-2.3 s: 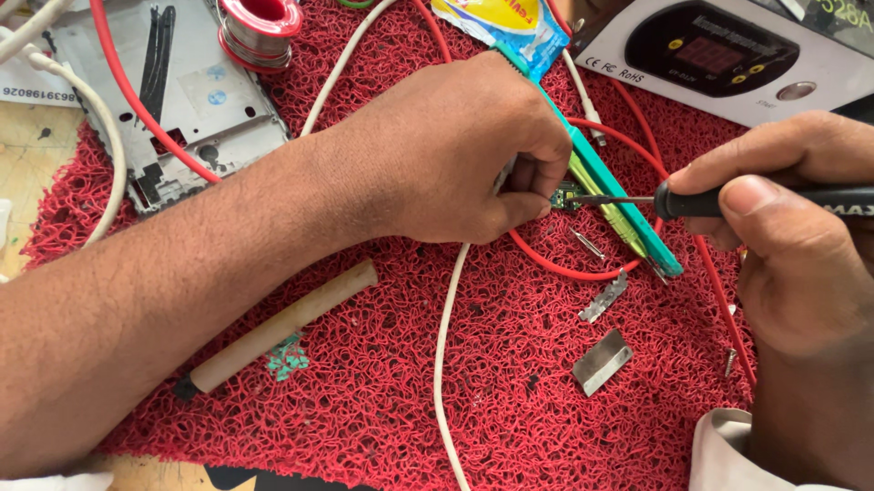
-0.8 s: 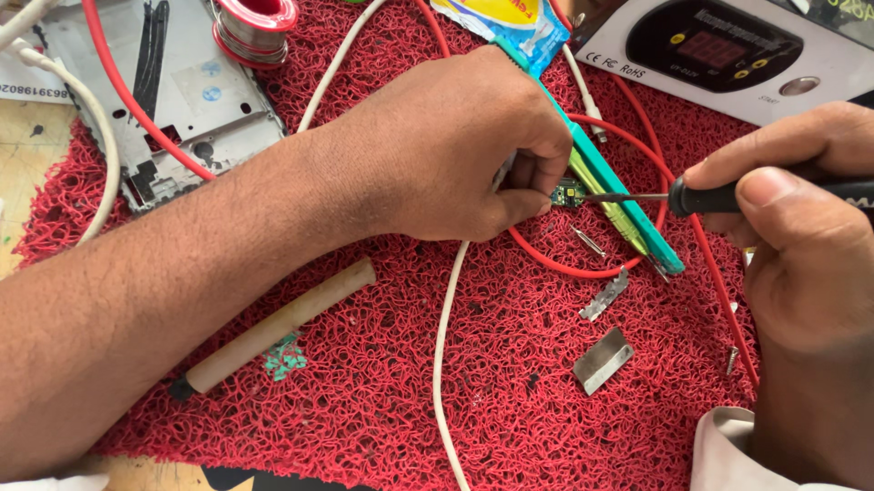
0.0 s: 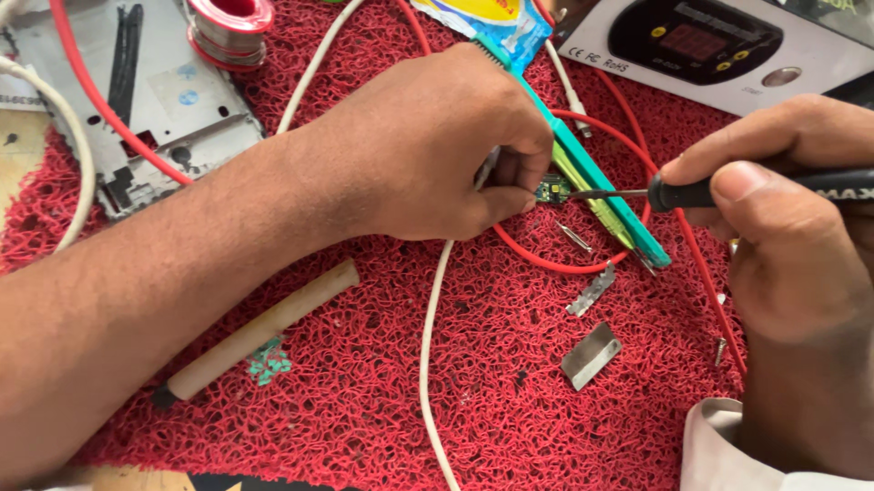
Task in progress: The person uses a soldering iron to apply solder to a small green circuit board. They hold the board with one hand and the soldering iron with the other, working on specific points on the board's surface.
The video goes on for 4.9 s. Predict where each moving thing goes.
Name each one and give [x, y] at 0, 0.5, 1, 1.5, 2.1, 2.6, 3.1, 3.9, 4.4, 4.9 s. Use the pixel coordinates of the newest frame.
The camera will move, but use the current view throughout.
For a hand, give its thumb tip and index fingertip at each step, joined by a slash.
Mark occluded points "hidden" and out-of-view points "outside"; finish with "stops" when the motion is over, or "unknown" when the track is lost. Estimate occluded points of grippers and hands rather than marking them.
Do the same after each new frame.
black soldering iron: [758, 190] [783, 180] [796, 174] [815, 174] [812, 157] [814, 156] [813, 163] [813, 177] [805, 181] [802, 184]
left hand: [507, 197]/[510, 189] [513, 203]/[517, 193] [521, 214]/[520, 196] [520, 213]/[514, 197] stops
right hand: [747, 183]/[697, 178] [758, 165]/[698, 163] [764, 165]/[708, 157] [764, 161]/[708, 155] [769, 140]/[716, 149] [768, 137]/[716, 148] [761, 146]/[710, 157] [763, 156]/[712, 157] [758, 159]/[708, 160] [756, 167]/[706, 163]

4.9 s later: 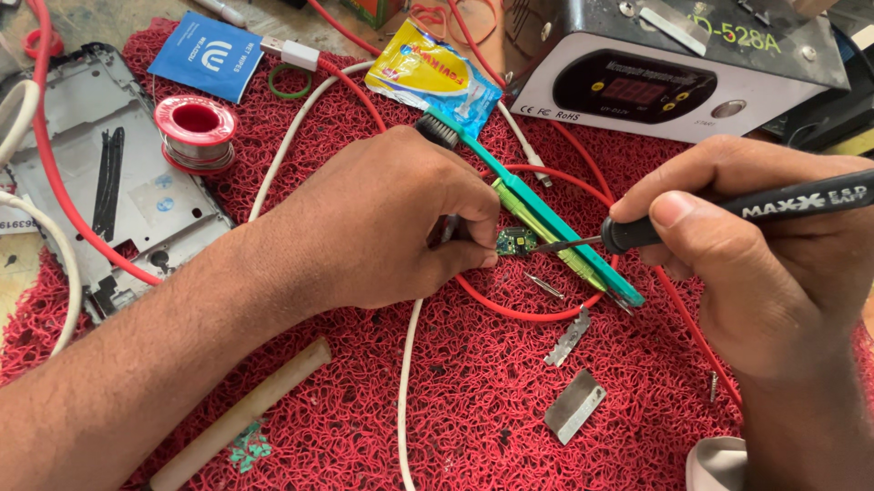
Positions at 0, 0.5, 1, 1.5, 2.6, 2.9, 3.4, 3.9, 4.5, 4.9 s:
black soldering iron: [721, 214] [721, 215] [724, 217] [722, 216] [723, 216] [717, 227] [717, 232] [661, 240] [650, 230] [650, 230]
left hand: [474, 262]/[471, 250] [475, 262]/[475, 251] [477, 263]/[474, 251] [475, 262]/[473, 250] [478, 264]/[475, 249] [479, 271]/[472, 253] [476, 274]/[474, 254] [470, 298]/[475, 275] [473, 303]/[474, 280] [474, 307]/[477, 284]
right hand: [677, 202]/[637, 199] [677, 200]/[638, 197] [683, 203]/[639, 199] [680, 204]/[636, 199] [674, 207]/[633, 204] [660, 224]/[627, 215] [656, 236]/[628, 238] [628, 245]/[613, 236] [610, 225]/[604, 225] [614, 224]/[611, 225]

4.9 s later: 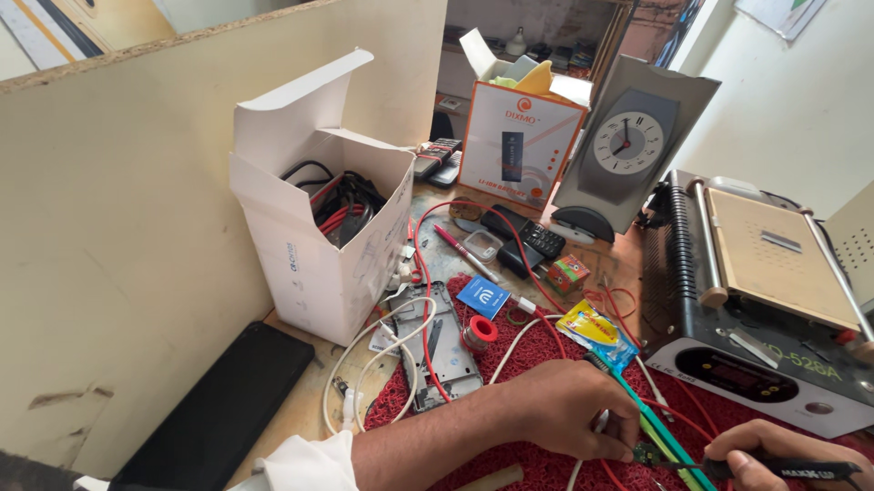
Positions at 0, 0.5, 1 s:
left hand: [621, 463]/[623, 450] [619, 457]/[622, 443] [641, 458]/[640, 443]
right hand: [735, 454]/[733, 456] [722, 452]/[714, 452] [747, 457]/[733, 456]

